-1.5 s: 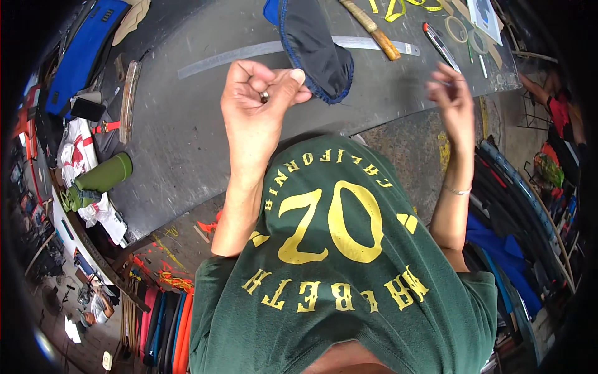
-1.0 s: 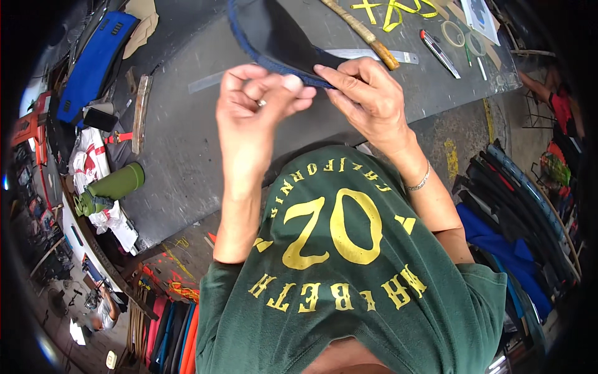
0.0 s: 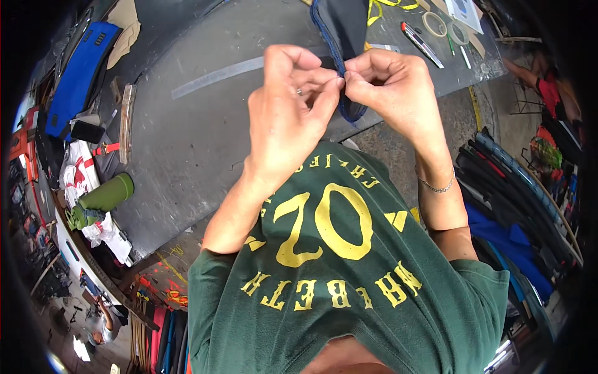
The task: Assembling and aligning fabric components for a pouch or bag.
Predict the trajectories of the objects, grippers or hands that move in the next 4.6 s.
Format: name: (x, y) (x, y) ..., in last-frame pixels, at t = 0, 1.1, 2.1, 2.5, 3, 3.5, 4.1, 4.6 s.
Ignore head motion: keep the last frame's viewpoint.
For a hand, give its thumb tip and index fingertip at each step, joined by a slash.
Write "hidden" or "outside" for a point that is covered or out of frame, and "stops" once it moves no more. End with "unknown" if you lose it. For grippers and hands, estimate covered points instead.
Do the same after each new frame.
blue and black fabric pouch panel: (344, 37) (381, 52) (318, 38) (299, 47) (332, 47) (340, 39) (322, 67) (337, 61)
left hand: (337, 80)/(307, 62) (377, 78)/(352, 65) (279, 52)/(269, 47) (289, 73)/(294, 72) (328, 85)/(323, 65) (333, 77)/(328, 59) (276, 67)/(278, 69) (329, 112)/(320, 73)
right hand: (350, 77)/(348, 71) (391, 86)/(392, 83) (370, 107)/(366, 88) (364, 97)/(348, 84) (355, 93)/(350, 77) (351, 97)/(350, 73) (421, 82)/(413, 89) (335, 83)/(328, 90)

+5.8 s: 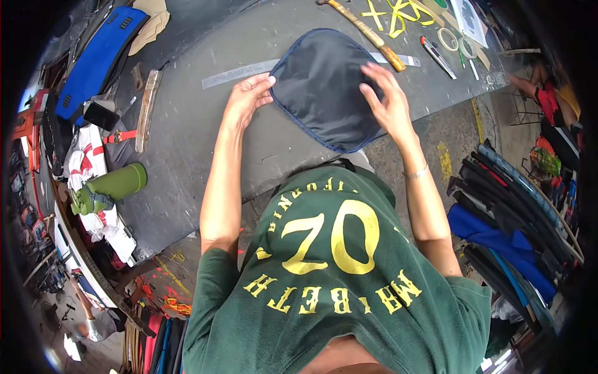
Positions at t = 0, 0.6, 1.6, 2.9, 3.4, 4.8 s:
blue and black fabric pouch panel: (329, 89) (341, 92) (344, 77) (304, 63) (307, 84) (343, 88)
left hand: (272, 77)/(273, 77) (283, 74)/(275, 72) (336, 120)/(335, 108) (301, 1)/outside (248, 95)/(240, 91) (344, 69)/(329, 52)
right hand: (367, 86)/(368, 69) (348, 39)/(350, 33) (371, 41)/(377, 27) (372, 77)/(349, 67) (365, 67)/(370, 66) (370, 52)/(364, 31)

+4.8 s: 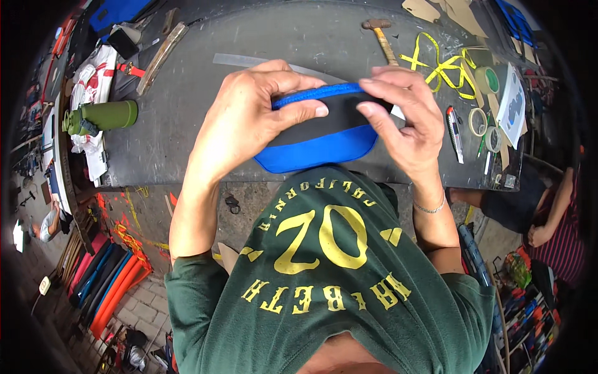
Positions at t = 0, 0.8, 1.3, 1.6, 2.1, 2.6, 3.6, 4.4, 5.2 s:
blue and black fabric pouch panel: (322, 128) (303, 140) (307, 147) (308, 145) (295, 111) (329, 122) (320, 127) (307, 129) (326, 130)
left hand: (325, 114)/(322, 87) (278, 136)/(281, 113) (318, 137)/(317, 114) (322, 135)/(319, 111) (237, 88)/(235, 65) (302, 113)/(307, 85) (319, 103)/(320, 77) (300, 100)/(299, 79) (343, 118)/(345, 97)
right hand: (369, 105)/(372, 80) (372, 146)/(370, 104) (343, 139)/(338, 116) (338, 128)/(338, 118) (354, 125)/(360, 102) (346, 128)/(356, 118) (415, 81)/(398, 89) (384, 91)/(379, 92) (377, 127)/(380, 102)

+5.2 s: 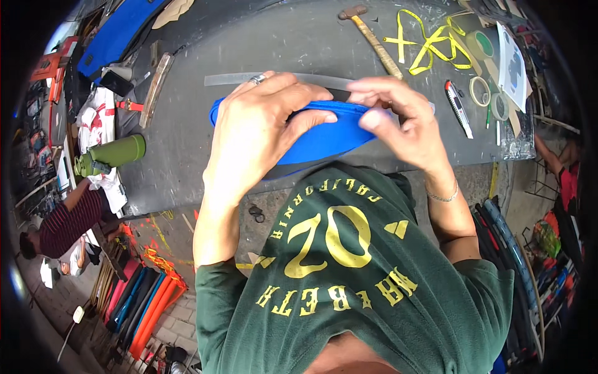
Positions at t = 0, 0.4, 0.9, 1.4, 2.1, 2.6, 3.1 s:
blue and black fabric pouch panel: (313, 136) (322, 144) (316, 142) (301, 136) (297, 137) (292, 130) (294, 144)
left hand: (324, 121)/(322, 100) (335, 126)/(333, 108) (312, 123)/(306, 105) (301, 102)/(299, 87) (290, 118)/(285, 101) (277, 104)/(277, 92) (273, 107)/(265, 100)
right hand: (360, 123)/(360, 96) (377, 120)/(372, 108) (363, 127)/(357, 104) (352, 104)/(353, 94) (324, 116)/(319, 101) (355, 69)/(343, 77) (329, 98)/(326, 110)

